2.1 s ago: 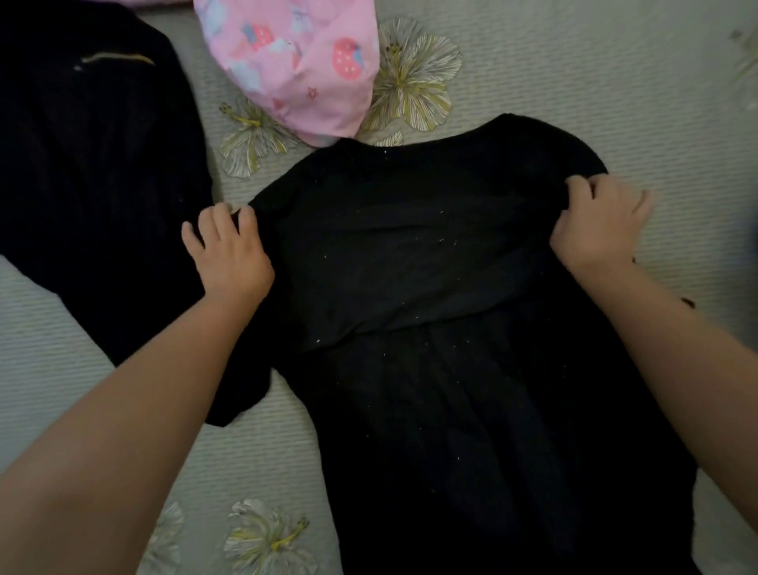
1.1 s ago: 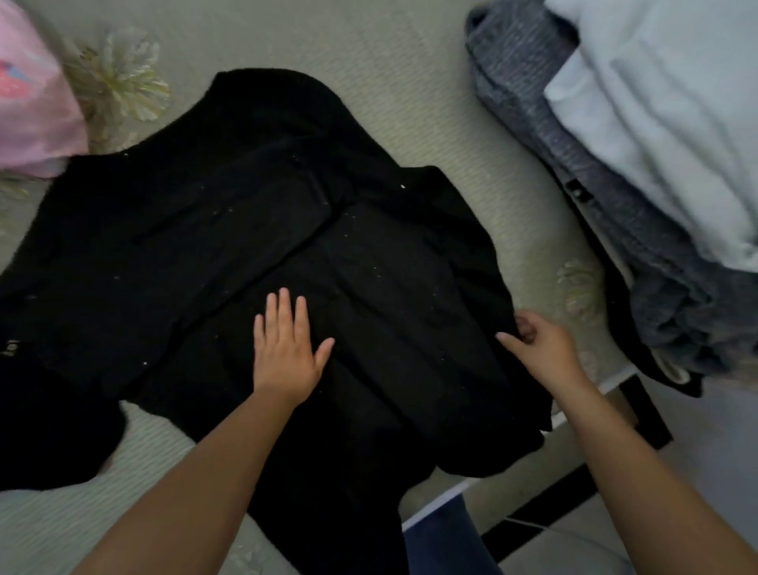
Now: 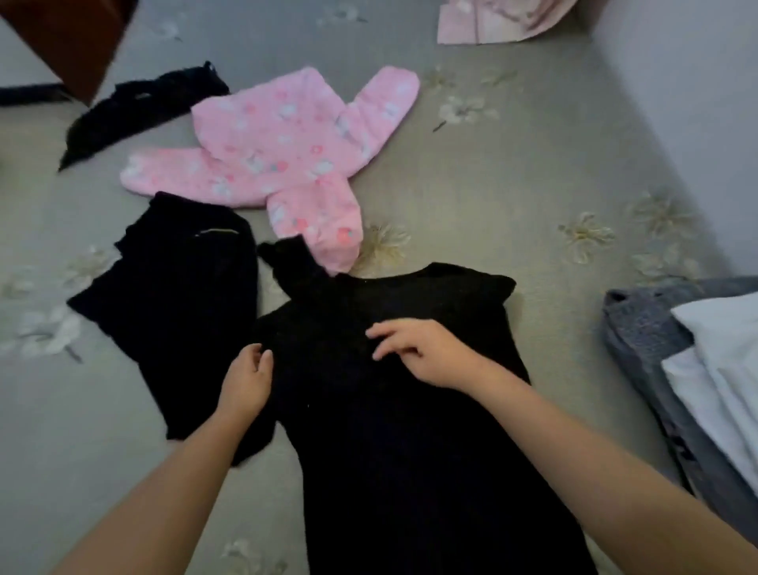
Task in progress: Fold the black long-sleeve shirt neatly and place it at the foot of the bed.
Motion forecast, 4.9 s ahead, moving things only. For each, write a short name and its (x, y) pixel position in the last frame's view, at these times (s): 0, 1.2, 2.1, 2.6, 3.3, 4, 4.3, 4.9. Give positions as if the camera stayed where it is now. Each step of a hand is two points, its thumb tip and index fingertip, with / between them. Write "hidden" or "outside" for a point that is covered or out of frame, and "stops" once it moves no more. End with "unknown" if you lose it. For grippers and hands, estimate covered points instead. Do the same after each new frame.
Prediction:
black long-sleeve shirt: (409, 433) (408, 408) (420, 415) (426, 418) (419, 464) (423, 463) (423, 477) outside
left hand: (269, 351)/(259, 344) (293, 348)/(289, 340) (353, 394)/(338, 361) (352, 567)/(318, 545) outside outside outside outside
right hand: (402, 348)/(374, 353) (494, 304)/(483, 282) (469, 404)/(468, 379) (545, 534)/(562, 500) outside/(616, 562) outside outside outside

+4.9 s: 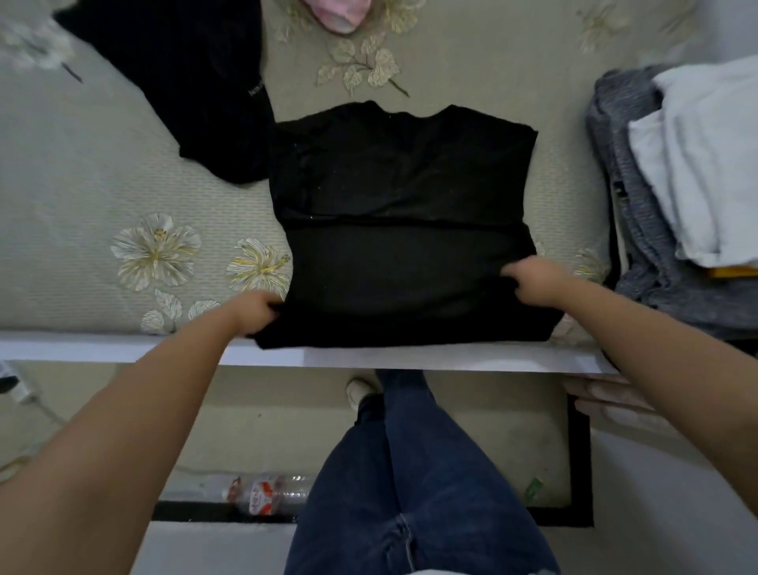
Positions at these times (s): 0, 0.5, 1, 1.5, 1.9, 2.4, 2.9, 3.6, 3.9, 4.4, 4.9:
black long-sleeve shirt: (405, 237) (405, 182) (410, 189) (414, 196) (442, 198) (393, 165) (348, 190) (387, 187) (519, 137) outside outside
left hand: (276, 312)/(286, 310) (263, 122)/(259, 129) (300, 119)/(288, 101) (433, 168)/(442, 151) (510, 155)/(540, 147) (403, 103)/(404, 113) (270, 152)/(298, 140) (297, 202)/(329, 188) (468, 100)/(524, 74) outside (702, 117)/(752, 112)
right hand: (518, 287)/(500, 279) (545, 120)/(537, 118) (509, 125)/(517, 111) (512, 230)/(531, 229) (517, 222)/(521, 224) (408, 219)/(418, 206) (255, 249)/(293, 233) (381, 238)/(377, 223) (585, 166)/(574, 156) outside (730, 229)/(754, 204)

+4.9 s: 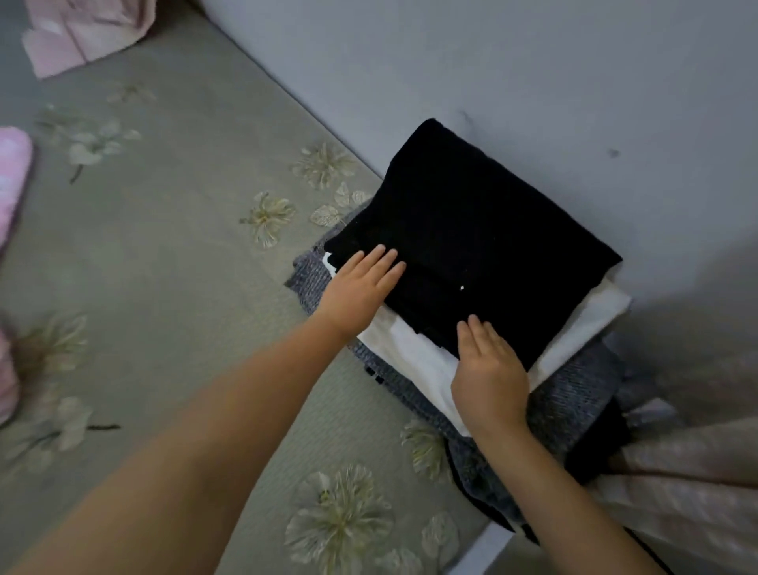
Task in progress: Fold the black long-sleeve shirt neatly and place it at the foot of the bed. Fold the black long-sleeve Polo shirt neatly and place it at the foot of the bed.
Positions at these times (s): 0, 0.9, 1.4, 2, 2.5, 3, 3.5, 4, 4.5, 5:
left hand: (369, 284)/(401, 253) outside outside outside outside outside outside outside outside outside
right hand: (475, 371)/(471, 337) outside outside outside outside outside (305, 540)/(324, 535) outside outside/(212, 547) outside

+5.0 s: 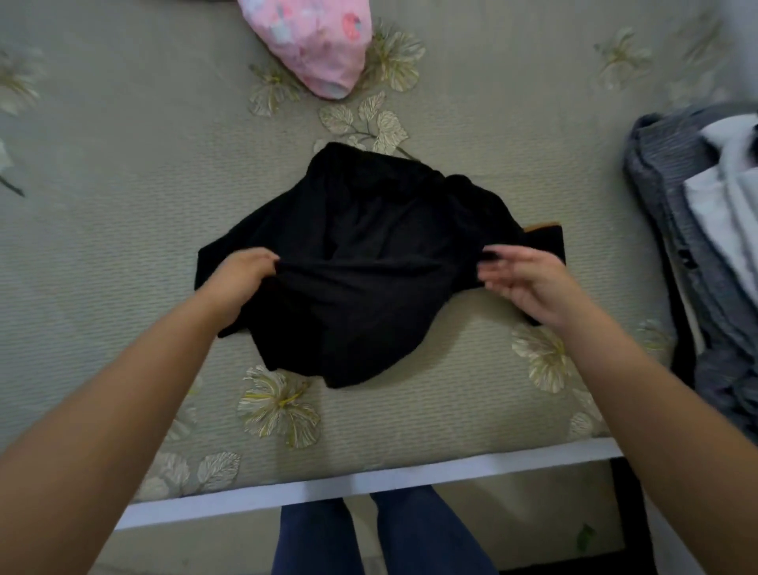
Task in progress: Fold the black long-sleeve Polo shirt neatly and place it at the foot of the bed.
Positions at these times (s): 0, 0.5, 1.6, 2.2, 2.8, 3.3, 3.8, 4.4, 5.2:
black polo shirt with tan trim: (361, 267) (352, 237) outside hidden hidden hidden hidden hidden hidden
left hand: (273, 270)/(288, 268) (319, 341)/(332, 301) unknown
right hand: (495, 280)/(475, 255) (464, 233)/(480, 209) unknown

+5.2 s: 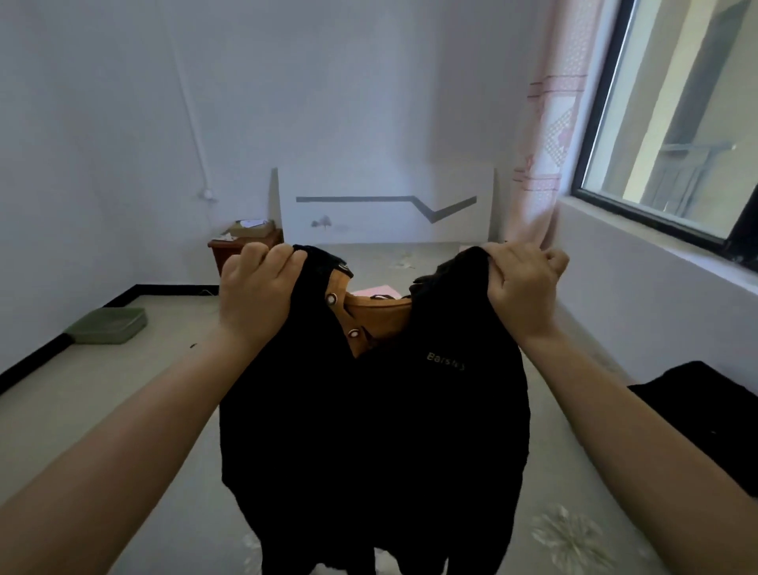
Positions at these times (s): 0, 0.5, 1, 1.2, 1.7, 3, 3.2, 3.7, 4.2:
black polo shirt with tan trim: (377, 433) (311, 454) (299, 425) (302, 431) (310, 457) (304, 464) (306, 466) (301, 470) (295, 454)
left hand: (291, 258)/(295, 254) (254, 364)/(257, 361) (251, 360)/(259, 352) (262, 368)/(267, 354) (283, 466)/(277, 450) outside outside (191, 546)/(195, 551) (142, 526)/(124, 529)
right hand: (497, 256)/(485, 253) (376, 357)/(372, 353) (353, 344)/(348, 343) (349, 358)/(350, 344) (351, 450)/(356, 436) outside/(406, 570) outside/(402, 571) (271, 556)/(272, 531) (270, 546)/(272, 534)

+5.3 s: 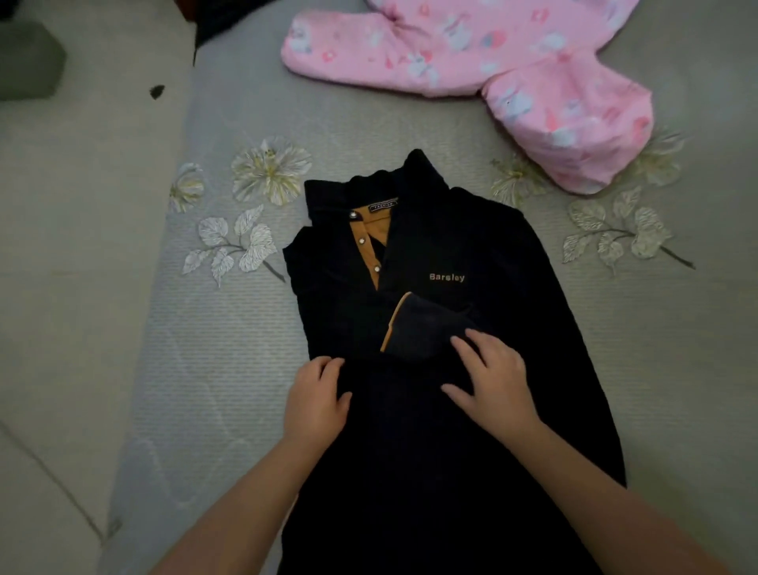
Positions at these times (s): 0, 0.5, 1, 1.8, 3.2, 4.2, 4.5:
black polo shirt with tan trim: (438, 397) (430, 387) (424, 384) (423, 363) (435, 372) (466, 362) (415, 375)
left hand: (348, 385)/(338, 350) (289, 370)/(287, 349) (328, 318)/(334, 302) (285, 279)/(275, 272) (336, 276)/(334, 261) (488, 252)/(480, 236) (341, 213)/(337, 212)
right hand: (450, 404)/(460, 349) (568, 354)/(547, 340) (540, 347)/(548, 329) (561, 266)/(551, 239) (574, 307)/(595, 301) outside (483, 191)/(467, 174)

